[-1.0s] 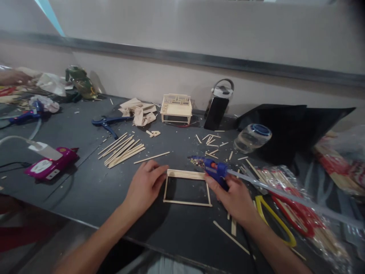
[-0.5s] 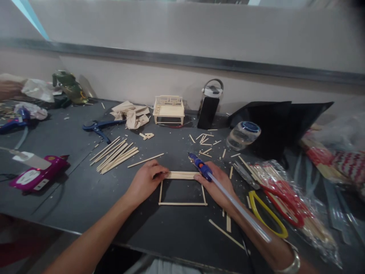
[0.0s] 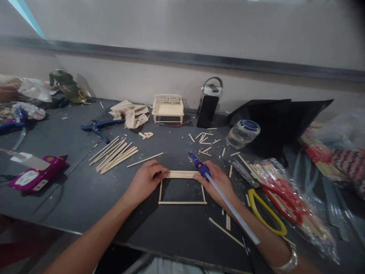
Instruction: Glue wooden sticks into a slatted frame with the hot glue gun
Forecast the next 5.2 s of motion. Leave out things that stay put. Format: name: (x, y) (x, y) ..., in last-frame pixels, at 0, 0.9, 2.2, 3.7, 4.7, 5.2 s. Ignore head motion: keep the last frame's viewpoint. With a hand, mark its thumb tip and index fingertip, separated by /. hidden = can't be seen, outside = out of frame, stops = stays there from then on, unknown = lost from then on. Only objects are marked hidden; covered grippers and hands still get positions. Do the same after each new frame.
blue hot glue gun: (201, 167) (188, 183) (186, 181) (186, 181) (187, 184) (187, 185)
left hand: (167, 173)/(170, 174) (153, 157)/(155, 157) stops
right hand: (196, 174)/(200, 171) (182, 189)/(178, 183) (179, 187)/(176, 182) (179, 187)/(176, 182) (180, 189)/(177, 184) (180, 190)/(177, 186)

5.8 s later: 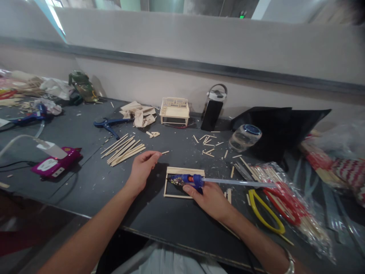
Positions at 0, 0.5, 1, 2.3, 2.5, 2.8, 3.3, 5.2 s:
blue hot glue gun: (191, 181) (191, 181) (216, 174) (232, 184) (232, 184) (232, 184) (231, 185) (254, 191)
right hand: (185, 185)/(181, 182) (185, 186)/(181, 182) (209, 178)/(207, 185) (229, 186)/(229, 198) (229, 186)/(230, 198) (229, 186)/(226, 195) (228, 186)/(225, 193) (248, 196)/(240, 196)

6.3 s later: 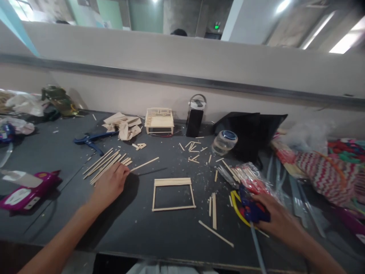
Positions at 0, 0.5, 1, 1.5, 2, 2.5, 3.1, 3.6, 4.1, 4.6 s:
thin wooden stick: (143, 165) (179, 179) (174, 186) stops
left hand: (129, 172)/(129, 174) (159, 184)/(158, 187) (156, 186)/(157, 188) (151, 187)/(154, 188) (153, 187)/(155, 189) (154, 187)/(155, 190) (154, 187)/(155, 189) (154, 187)/(155, 189) (153, 187)/(155, 189) (152, 187)/(155, 186)
right hand: (255, 216)/(249, 200) (251, 198)/(246, 187) (188, 186)/(188, 189) (185, 186)/(186, 189) (184, 186)/(187, 189) (184, 185)/(187, 190) (200, 179)/(199, 180) (187, 186)/(188, 188) (186, 183)/(187, 187) (177, 187)/(177, 180)

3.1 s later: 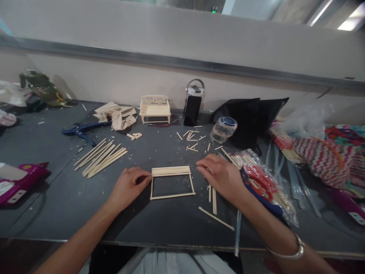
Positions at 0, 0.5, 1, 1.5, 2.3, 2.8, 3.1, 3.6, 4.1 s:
right hand: (199, 166)/(197, 167) (185, 174)/(187, 176) (184, 172)/(186, 175) (175, 176)/(175, 169) (173, 174)/(177, 175) (178, 168)/(177, 164) (201, 172)/(195, 170) (197, 175)/(189, 175) (199, 172)/(192, 170)

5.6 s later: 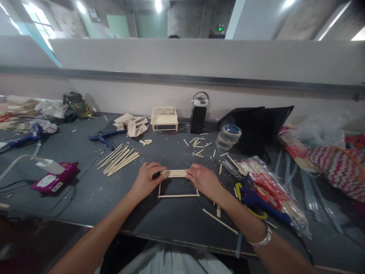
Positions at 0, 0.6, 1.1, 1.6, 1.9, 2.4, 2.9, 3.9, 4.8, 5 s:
blue hot glue gun: (250, 196) (250, 196) (253, 198) (285, 192) (233, 185) (221, 183) (220, 183) (220, 183) (181, 181) (179, 180)
left hand: (166, 173)/(167, 170) (120, 162)/(121, 167) (145, 156)/(145, 158) (146, 159)/(146, 161) stops
right hand: (188, 174)/(188, 178) (235, 168)/(228, 162) (263, 208)/(260, 191) (271, 197)/(270, 195) (230, 193)/(227, 199) (216, 189)/(216, 195) (216, 188)/(218, 197) (216, 189)/(215, 193) (179, 187)/(176, 185) (177, 187)/(174, 185)

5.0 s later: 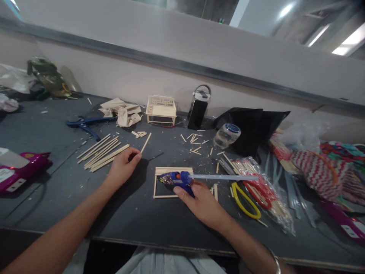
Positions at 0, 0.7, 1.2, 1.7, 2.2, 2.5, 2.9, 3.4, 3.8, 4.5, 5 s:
blue hot glue gun: (179, 180) (178, 177) (178, 177) (178, 178) (177, 178) (184, 179) (213, 209) (209, 221) (205, 228) (203, 229) (201, 232)
thin wooden stick: (143, 148) (143, 148) (143, 148) (143, 148) (144, 148) (143, 147) (160, 158) (177, 178) (176, 176) stops
left hand: (141, 154)/(140, 158) (141, 155)/(141, 157) (141, 155)/(141, 158) (141, 155)/(140, 158) (141, 155)/(140, 157) (141, 155)/(141, 157) (153, 165)/(153, 166) (171, 177)/(167, 179) (171, 176)/(165, 179) (170, 177)/(165, 176) (152, 176)/(157, 167)
right hand: (176, 187)/(172, 184) (174, 184)/(171, 181) (174, 185)/(171, 182) (174, 185)/(171, 183) (174, 184)/(170, 182) (181, 188)/(176, 183) (217, 211)/(210, 198) (215, 223)/(207, 210) (211, 235)/(202, 215) (211, 237)/(198, 217) (208, 215)/(197, 202)

